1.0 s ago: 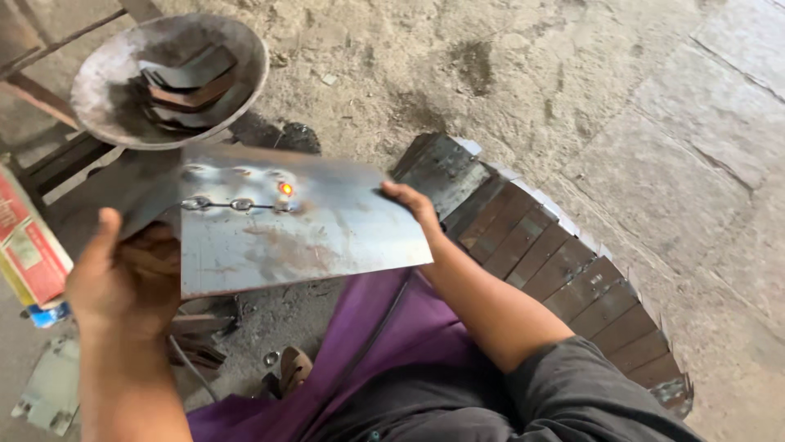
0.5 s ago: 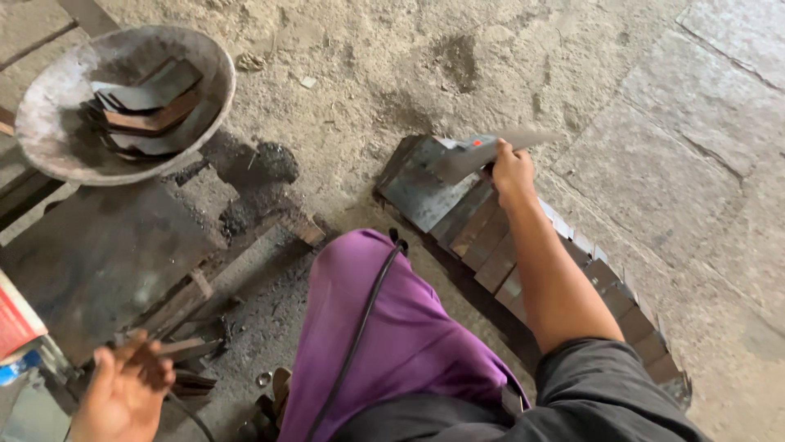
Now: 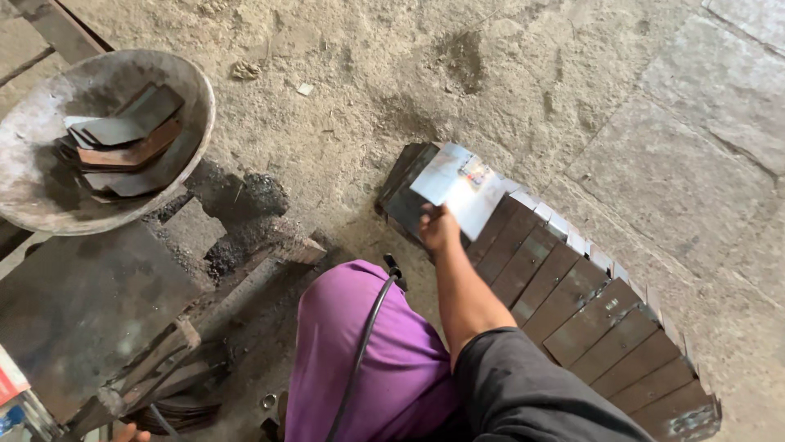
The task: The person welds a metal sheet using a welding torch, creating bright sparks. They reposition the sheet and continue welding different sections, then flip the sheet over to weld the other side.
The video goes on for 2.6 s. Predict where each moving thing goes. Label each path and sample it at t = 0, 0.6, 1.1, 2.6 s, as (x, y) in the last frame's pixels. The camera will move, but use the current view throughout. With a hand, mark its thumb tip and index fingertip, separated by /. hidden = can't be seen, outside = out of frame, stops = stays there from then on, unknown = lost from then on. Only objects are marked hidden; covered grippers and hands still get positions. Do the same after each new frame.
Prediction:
welded steel sheet with bracket: (460, 189) (404, 182) stops
left hand: (103, 389)/(146, 367) (90, 422)/(132, 395) outside (255, 404)/(261, 405)
right hand: (445, 195)/(432, 197) (429, 202)/(422, 205) (422, 135)/(418, 136) (350, 244)/(348, 234)

